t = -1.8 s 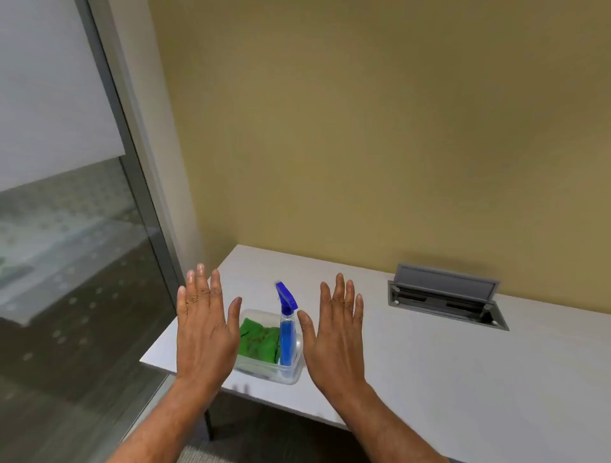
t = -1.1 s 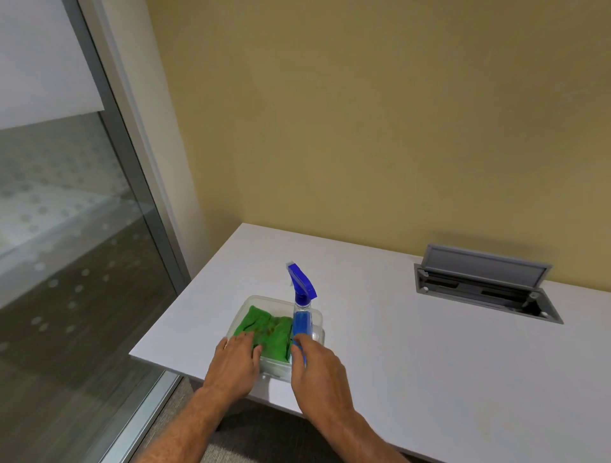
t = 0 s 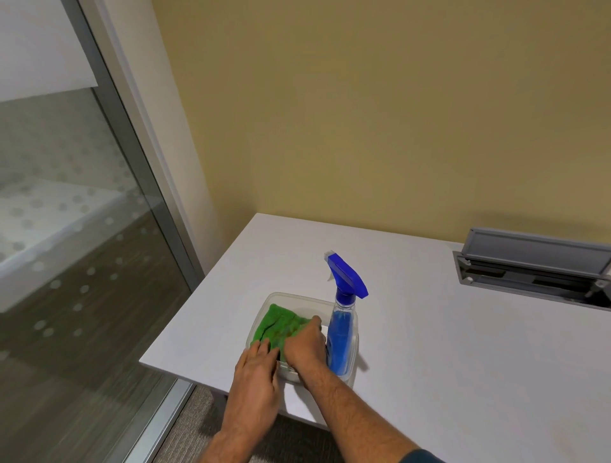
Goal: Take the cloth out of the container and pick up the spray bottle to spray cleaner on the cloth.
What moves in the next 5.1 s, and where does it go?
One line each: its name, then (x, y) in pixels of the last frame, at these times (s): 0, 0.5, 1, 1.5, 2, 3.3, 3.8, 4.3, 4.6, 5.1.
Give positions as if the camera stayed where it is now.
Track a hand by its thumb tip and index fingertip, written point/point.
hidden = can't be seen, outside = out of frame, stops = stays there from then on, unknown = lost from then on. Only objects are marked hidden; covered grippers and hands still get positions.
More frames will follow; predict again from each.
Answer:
green cleaning cloth: (284, 330) (270, 306) (251, 308) (242, 298) (236, 284) (234, 212) (226, 196) (211, 201) (215, 228) (222, 247)
blue spray bottle: (341, 320) (341, 320) (341, 320) (336, 320) (333, 319) (304, 284) (317, 311) (317, 301) (327, 305) (335, 319)
left hand: (273, 359)/(278, 332) (256, 315)/(235, 298) (246, 293)/(243, 283) (230, 291)/(225, 273) (223, 280)/(222, 263) (229, 205)/(229, 188) (210, 188)/(209, 173) (192, 194)/(186, 177) (197, 223)/(193, 205) (207, 244)/(202, 228)
right hand: (293, 344)/(309, 320) (284, 322)/(295, 280) (267, 316)/(287, 267) (311, 285)/(327, 260) (307, 281)/(311, 273) (255, 225)/(261, 230) (264, 254)/(271, 257) (292, 251)/(296, 255) (311, 259)/(313, 256) (318, 276)/(322, 271)

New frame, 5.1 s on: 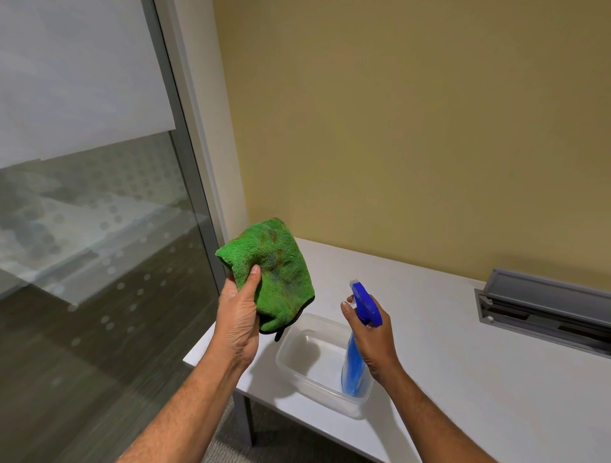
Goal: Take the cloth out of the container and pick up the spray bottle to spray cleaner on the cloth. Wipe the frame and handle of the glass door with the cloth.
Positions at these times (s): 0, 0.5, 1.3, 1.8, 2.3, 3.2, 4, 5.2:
green cleaning cloth: (271, 273) (275, 272) (230, 228) outside hidden hidden hidden hidden
blue spray bottle: (358, 342) (356, 340) (357, 380) (357, 380) (357, 380) hidden hidden hidden
left hand: (260, 269)/(256, 255) (263, 267)/(260, 250) (208, 216)/(216, 213) outside unknown
right hand: (345, 303)/(349, 299) (338, 307)/(349, 297) (256, 275)/(246, 303) (14, 238)/(190, 205) unknown

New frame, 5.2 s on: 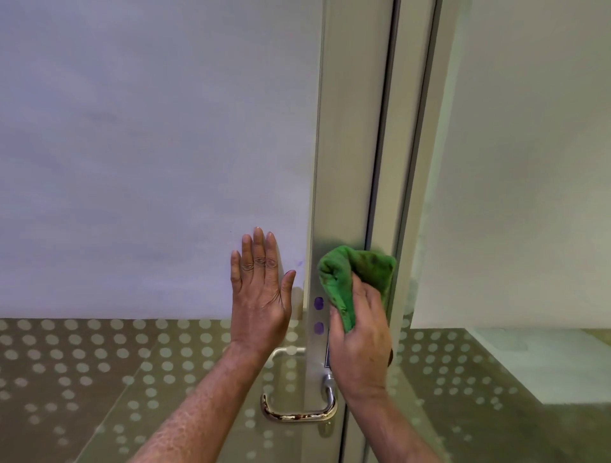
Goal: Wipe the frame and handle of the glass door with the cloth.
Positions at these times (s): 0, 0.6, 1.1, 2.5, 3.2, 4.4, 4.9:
green cleaning cloth: (357, 291) (338, 314) (333, 348) (333, 398) (321, 387) (326, 419) (328, 411)
right hand: (331, 305)/(352, 274) (318, 331)/(327, 298) (314, 376)/(314, 340) (311, 426)/(320, 387) (302, 400)/(314, 363) (315, 462)/(291, 443) (277, 423)/(284, 380)

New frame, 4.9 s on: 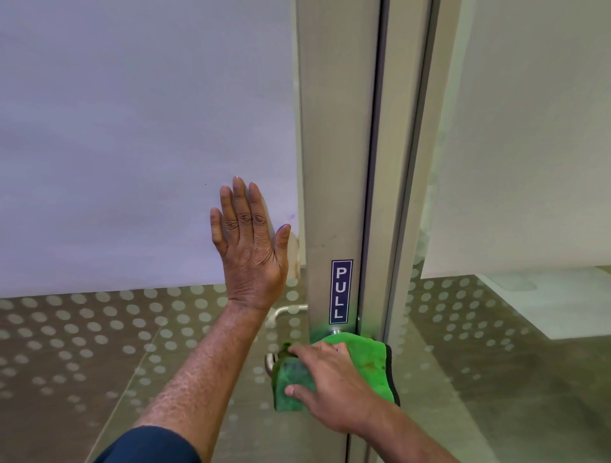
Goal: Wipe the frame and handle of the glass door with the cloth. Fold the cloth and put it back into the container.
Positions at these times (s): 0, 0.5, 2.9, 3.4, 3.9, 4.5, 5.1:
green cleaning cloth: (334, 368) (341, 366) (313, 421) (384, 373) (397, 362) (483, 401) outside
right hand: (282, 384)/(286, 340) (264, 398)/(282, 365) outside (424, 304)/(395, 299) (430, 304)/(411, 277) (565, 446)/(464, 452) unknown

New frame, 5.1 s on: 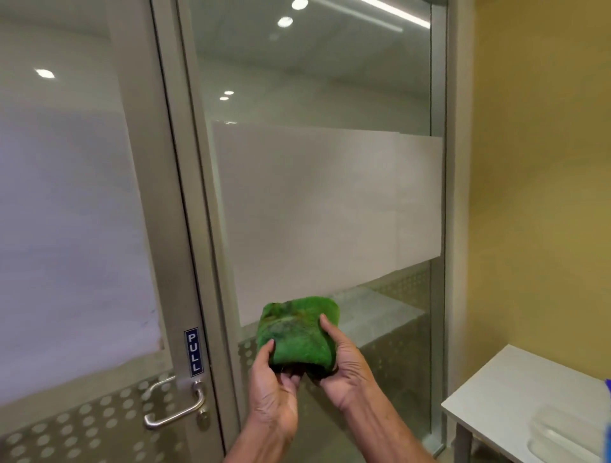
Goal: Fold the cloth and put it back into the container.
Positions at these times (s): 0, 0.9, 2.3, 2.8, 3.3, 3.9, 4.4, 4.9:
green cleaning cloth: (298, 334) (545, 355) (575, 410) (565, 412) (562, 413) (572, 421) (577, 427) (570, 433)
left hand: (277, 341)/(284, 333) (545, 351)/(536, 348) (552, 395)/(557, 401) (561, 418)/(547, 412) (554, 418)/(549, 408) (555, 412)/(547, 401) (572, 433)/(570, 416) (566, 440)/(572, 425)
right hand: (311, 322)/(304, 330) (569, 349)/(557, 357) (583, 415)/(593, 415) (554, 420)/(560, 421) (564, 416)/(590, 422) (578, 429)/(607, 439) (566, 438)/(596, 435) (558, 444)/(564, 433)

